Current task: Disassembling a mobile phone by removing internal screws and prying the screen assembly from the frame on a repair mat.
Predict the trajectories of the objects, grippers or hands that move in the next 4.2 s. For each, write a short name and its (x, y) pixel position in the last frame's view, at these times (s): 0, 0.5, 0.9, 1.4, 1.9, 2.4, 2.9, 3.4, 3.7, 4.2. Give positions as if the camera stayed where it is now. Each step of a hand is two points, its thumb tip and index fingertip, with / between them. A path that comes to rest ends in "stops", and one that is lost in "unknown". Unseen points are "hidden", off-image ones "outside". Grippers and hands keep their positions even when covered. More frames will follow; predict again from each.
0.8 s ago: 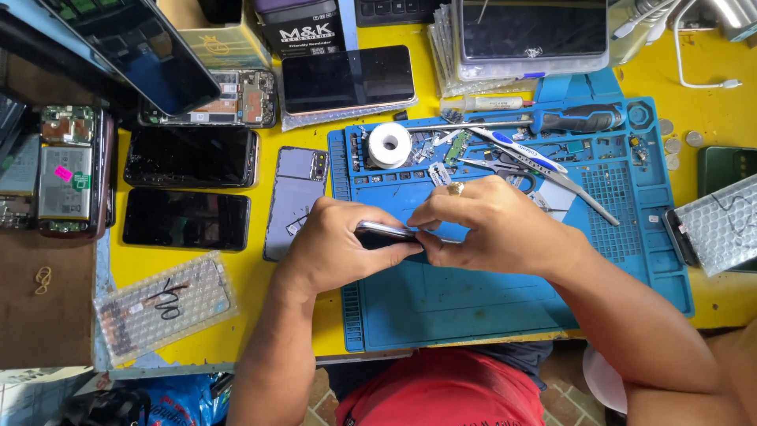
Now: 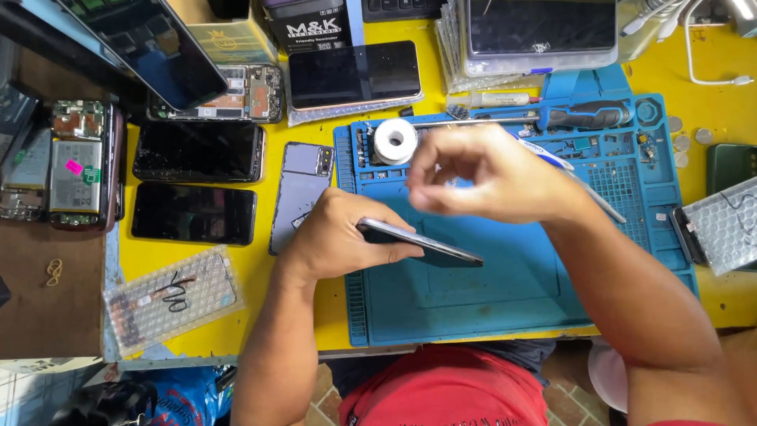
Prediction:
black-screen smartphone with silver frame: (420, 244) (423, 246) (421, 171) (421, 183) (441, 199) (442, 221) (446, 221) (437, 221) (431, 225) (436, 237)
left hand: (414, 247)/(411, 237) (421, 251)/(406, 191) (446, 219)/(399, 120) (428, 241)/(406, 132) (453, 249)/(441, 153) (455, 254)/(416, 179) (461, 248)/(421, 178) (431, 249)/(419, 181) (408, 251)/(436, 193) (413, 263)/(443, 202)
right hand: (414, 205)/(403, 191) (467, 297)/(417, 244) (435, 251)/(434, 184) (437, 260)/(437, 188) (480, 216)/(480, 169) (492, 210)/(490, 179) (495, 202)/(495, 175) (495, 209)/(487, 191) (490, 232)/(466, 183) (486, 225)/(467, 187)

